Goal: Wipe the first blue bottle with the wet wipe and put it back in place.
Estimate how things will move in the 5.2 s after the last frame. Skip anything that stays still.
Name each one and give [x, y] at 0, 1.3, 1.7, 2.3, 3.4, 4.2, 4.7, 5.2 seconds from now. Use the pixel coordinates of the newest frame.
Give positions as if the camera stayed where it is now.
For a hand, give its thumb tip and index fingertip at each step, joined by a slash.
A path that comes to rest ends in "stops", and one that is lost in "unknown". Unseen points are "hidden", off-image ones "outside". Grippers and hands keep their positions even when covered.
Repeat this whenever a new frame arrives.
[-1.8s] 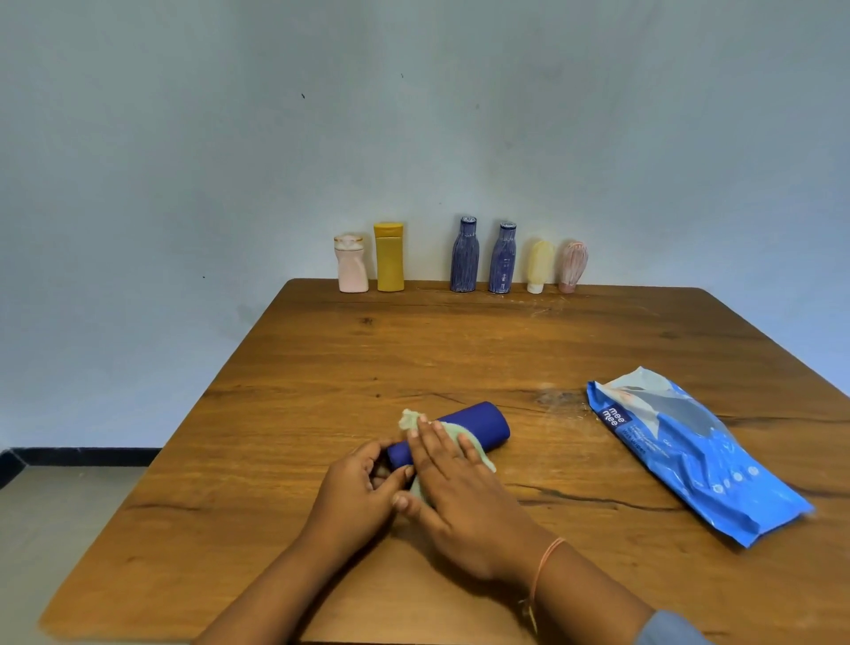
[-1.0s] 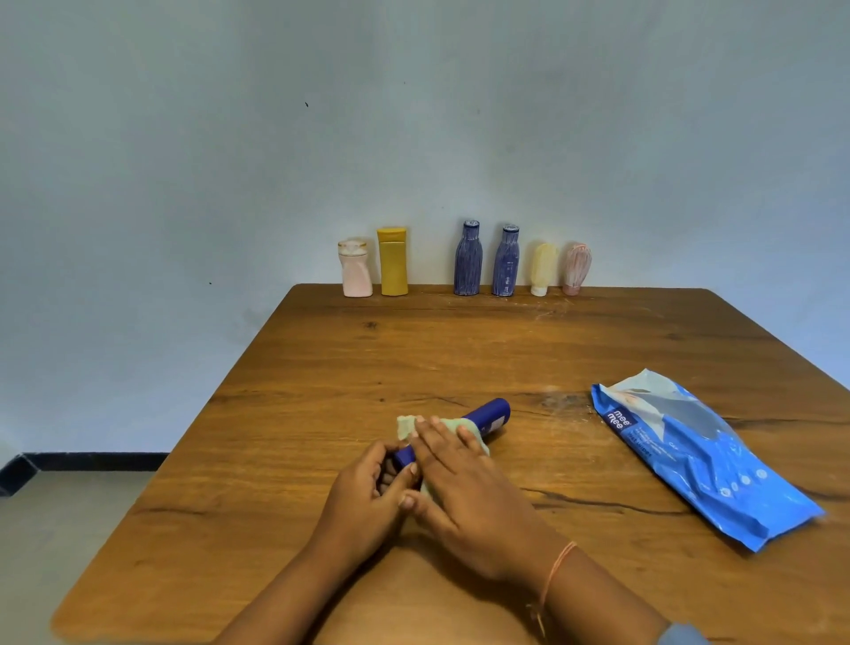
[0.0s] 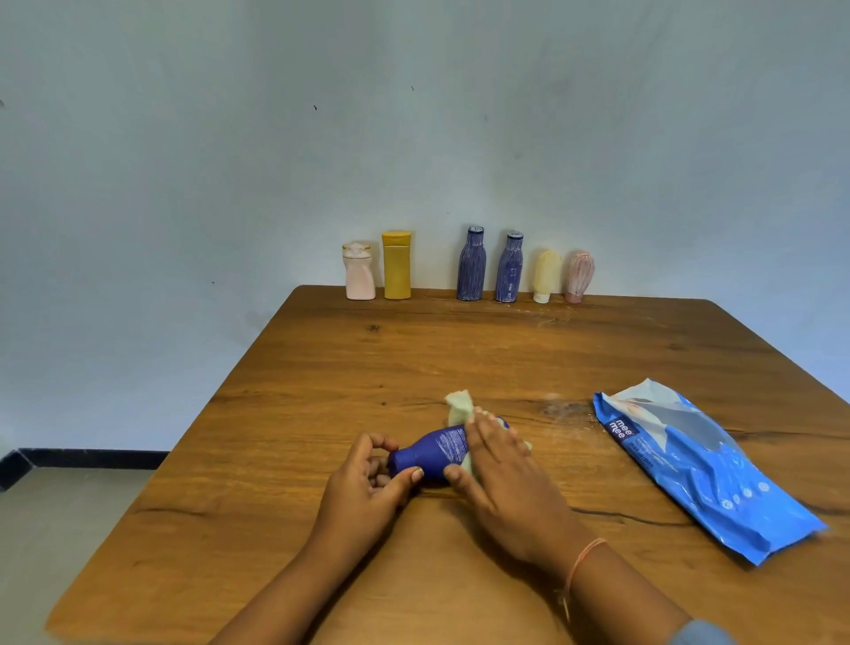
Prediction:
blue plastic bottle: [442, 452] [452, 434] [502, 442] [452, 437] [485, 469] [487, 468] [475, 442] [441, 412]
pale green wet wipe: [461, 411] [476, 409] [437, 412] [505, 434] [473, 392] [480, 389] [545, 394] [470, 411]
left hand: [417, 474]/[400, 451] [433, 435]/[417, 406] [435, 419]/[411, 421] [442, 394]/[418, 378] [496, 422]/[506, 395] [497, 420]/[509, 388] [480, 396]/[473, 371] [420, 373]/[413, 384]
right hand: [456, 473]/[464, 405] [466, 450]/[478, 405] [439, 469]/[442, 399] [527, 426]/[505, 418] [497, 409]/[457, 359] [505, 418]/[467, 353] [564, 395]/[532, 369] [491, 446]/[470, 405]

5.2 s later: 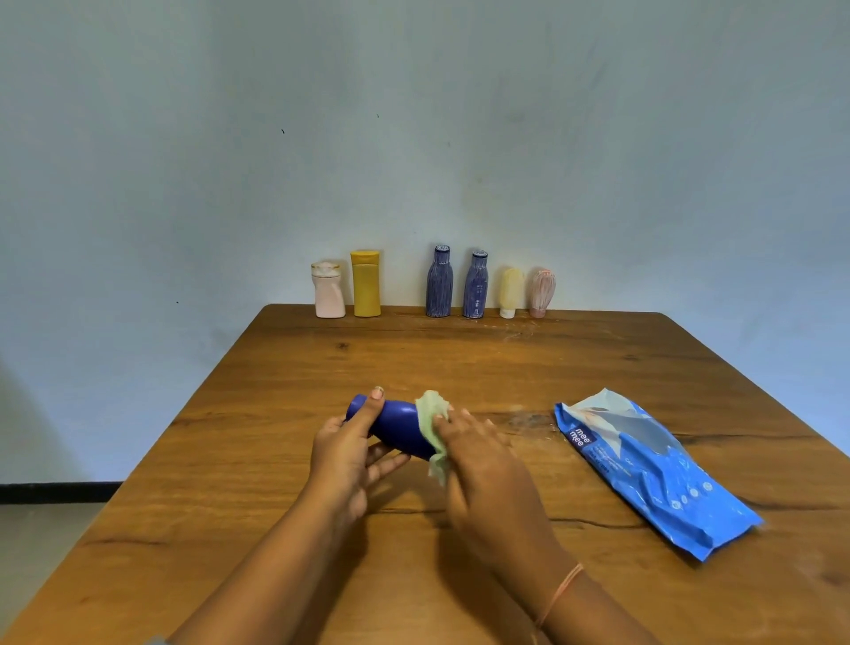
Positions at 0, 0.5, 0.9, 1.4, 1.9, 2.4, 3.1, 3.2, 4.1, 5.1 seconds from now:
blue plastic bottle: [405, 427] [411, 435] [401, 445] [427, 438] [444, 432] [445, 438] [422, 420] [417, 421] [412, 426] [426, 407]
pale green wet wipe: [432, 424] [439, 427] [407, 420] [453, 421] [488, 410] [456, 396] [445, 445] [454, 387] [431, 383] [486, 431]
left hand: [384, 389]/[378, 400] [377, 395]/[372, 414] [398, 407]/[394, 433] [402, 416]/[387, 416] [411, 419]/[397, 403] [459, 452]/[465, 425] [431, 436]/[444, 401] [431, 429]/[445, 396] [430, 419]/[447, 397] [445, 419]/[440, 390]
right hand: [451, 459]/[432, 419] [448, 464]/[453, 410] [417, 471]/[418, 419] [462, 431]/[453, 428] [492, 406]/[477, 415] [466, 399]/[451, 406] [459, 441]/[440, 388] [448, 455]/[429, 399] [436, 455]/[418, 394] [498, 404]/[467, 382]

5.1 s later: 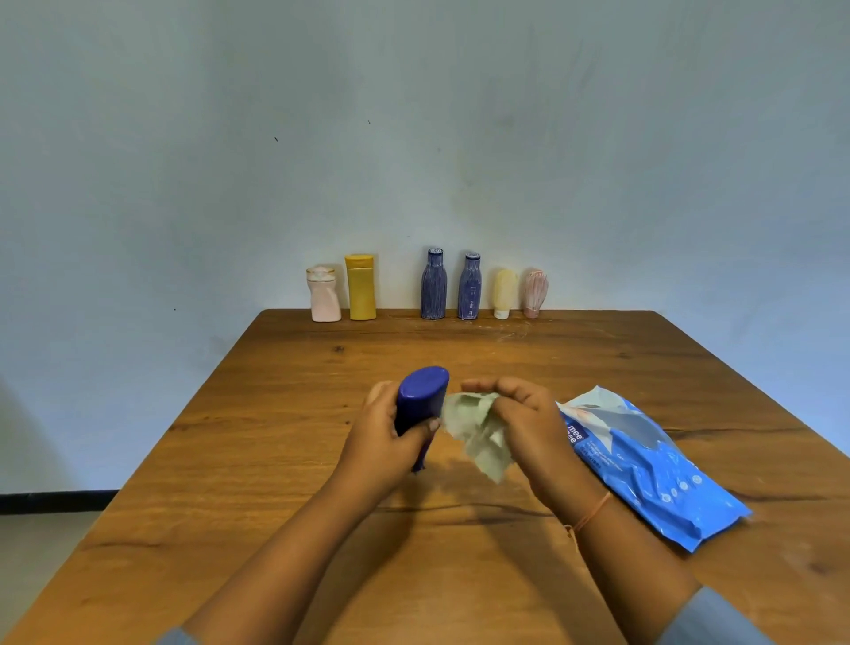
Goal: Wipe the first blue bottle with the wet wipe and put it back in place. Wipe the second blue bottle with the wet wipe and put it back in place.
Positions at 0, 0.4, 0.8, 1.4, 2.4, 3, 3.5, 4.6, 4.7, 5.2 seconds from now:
blue plastic bottle: [418, 406] [420, 404] [414, 392] [408, 410] [416, 416] [416, 402] [411, 401] [410, 280] [408, 292] [400, 293]
pale green wet wipe: [477, 428] [439, 412] [431, 410] [447, 421] [429, 413] [438, 403] [461, 389] [462, 303] [462, 301] [467, 306]
left hand: [437, 418]/[431, 389] [432, 394]/[426, 363] [432, 393]/[427, 360] [394, 408]/[381, 334] [441, 415]/[438, 385] [439, 410]/[432, 378] [429, 397]/[406, 357] [411, 272]/[410, 243] [408, 276]/[407, 247] [395, 271]/[398, 244]
right hand: [489, 402]/[457, 381] [441, 388]/[434, 336] [433, 397]/[441, 332] [448, 415]/[430, 377] [442, 418]/[422, 359] [447, 395]/[434, 343] [477, 364]/[454, 373] [473, 284]/[458, 283] [471, 283]/[458, 282] [476, 288]/[462, 286]

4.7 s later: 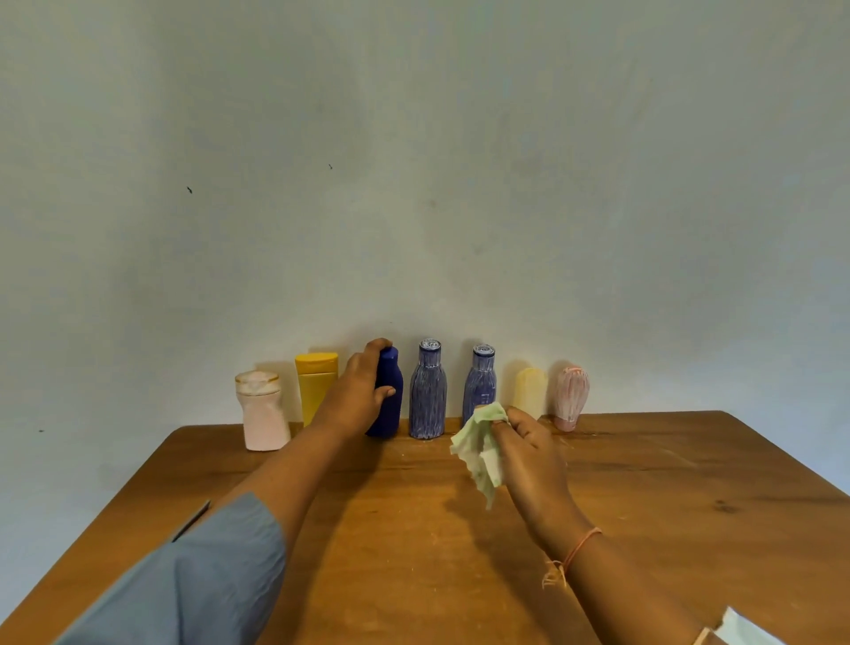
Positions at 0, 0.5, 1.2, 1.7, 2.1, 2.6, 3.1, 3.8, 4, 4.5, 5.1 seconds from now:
blue plastic bottle: [390, 396] [380, 396] [378, 403] [373, 382] stops
blue plastic bottle: [428, 392] [428, 392] [428, 392] [434, 399] [440, 449] outside outside outside outside outside outside
pale green wet wipe: [479, 448] [488, 453] [510, 445] [536, 445] [602, 522] outside outside outside outside outside outside
left hand: [389, 385]/[388, 341] [371, 375]/[374, 334] [372, 379]/[383, 317] [436, 369]/[450, 337] [427, 424]/[421, 392] outside outside outside outside outside outside
right hand: [493, 413]/[471, 415] [500, 419]/[478, 417] [520, 411]/[498, 414] [550, 414]/[528, 417] [607, 496]/[592, 475] outside outside outside outside outside outside

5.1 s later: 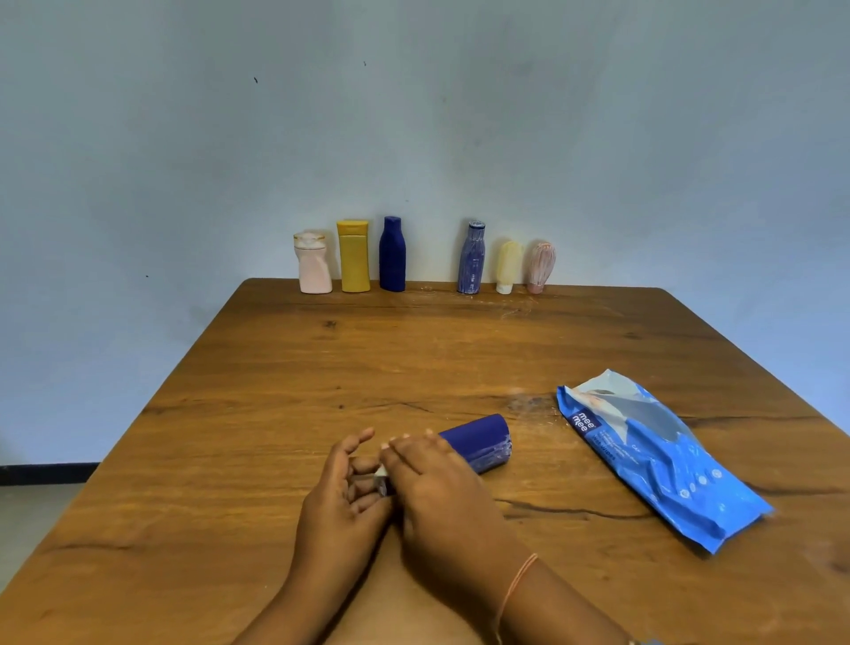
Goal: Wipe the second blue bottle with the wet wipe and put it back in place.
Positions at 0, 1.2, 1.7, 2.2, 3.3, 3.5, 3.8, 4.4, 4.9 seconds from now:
blue plastic bottle: [461, 446] [455, 451] [449, 454] [437, 461] [442, 457] [450, 457] [440, 462] [429, 467] [457, 457]
pale green wet wipe: [382, 469] [400, 442] [402, 440] [478, 431] [492, 420] [398, 445] [454, 422] [427, 433] [392, 447]
left hand: [394, 500]/[378, 432] [384, 498]/[395, 462] [383, 486]/[390, 454] [396, 489]/[392, 452] [395, 485]/[391, 449] [385, 488]/[393, 452] [397, 491]/[394, 452] stops
right hand: [402, 495]/[382, 464] [410, 526]/[390, 466] [403, 542]/[388, 478] [461, 497]/[462, 425] [494, 487]/[495, 404] [405, 532]/[390, 440] [469, 466]/[454, 396] [451, 453]/[427, 403] [413, 515]/[394, 465]

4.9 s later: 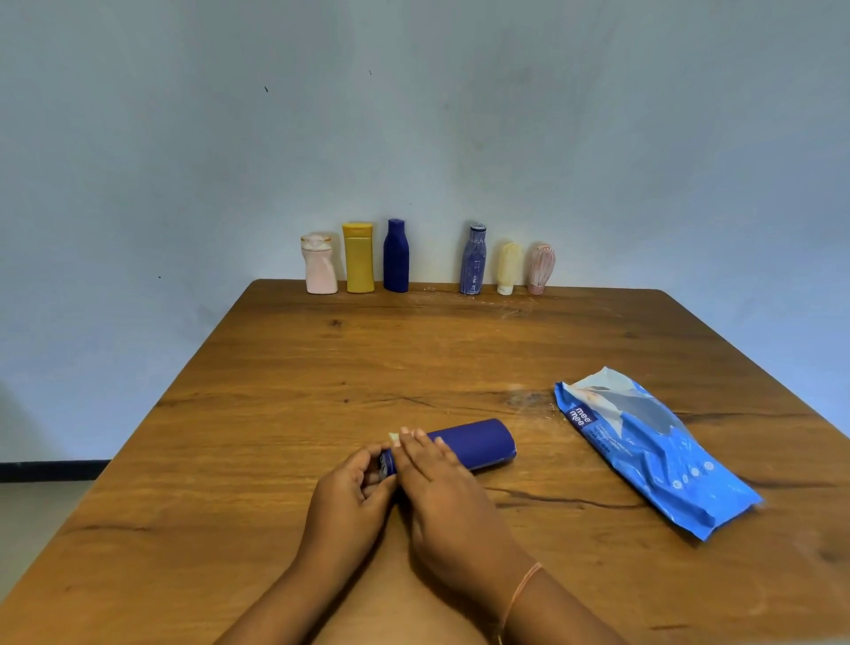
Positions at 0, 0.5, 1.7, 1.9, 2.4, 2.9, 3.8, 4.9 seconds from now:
blue plastic bottle: [457, 446] [443, 451] [442, 448] [450, 454] [434, 456] [438, 450] [462, 445] [447, 456]
pale green wet wipe: [394, 438] [474, 434] hidden hidden hidden [455, 409] [393, 434] [472, 419]
right hand: [414, 501]/[396, 455] [481, 440]/[469, 390] [481, 440]/[457, 397] [503, 435]/[482, 383] [459, 451]/[438, 405] [462, 453]/[457, 393] [411, 489]/[393, 446] [484, 462]/[472, 400]

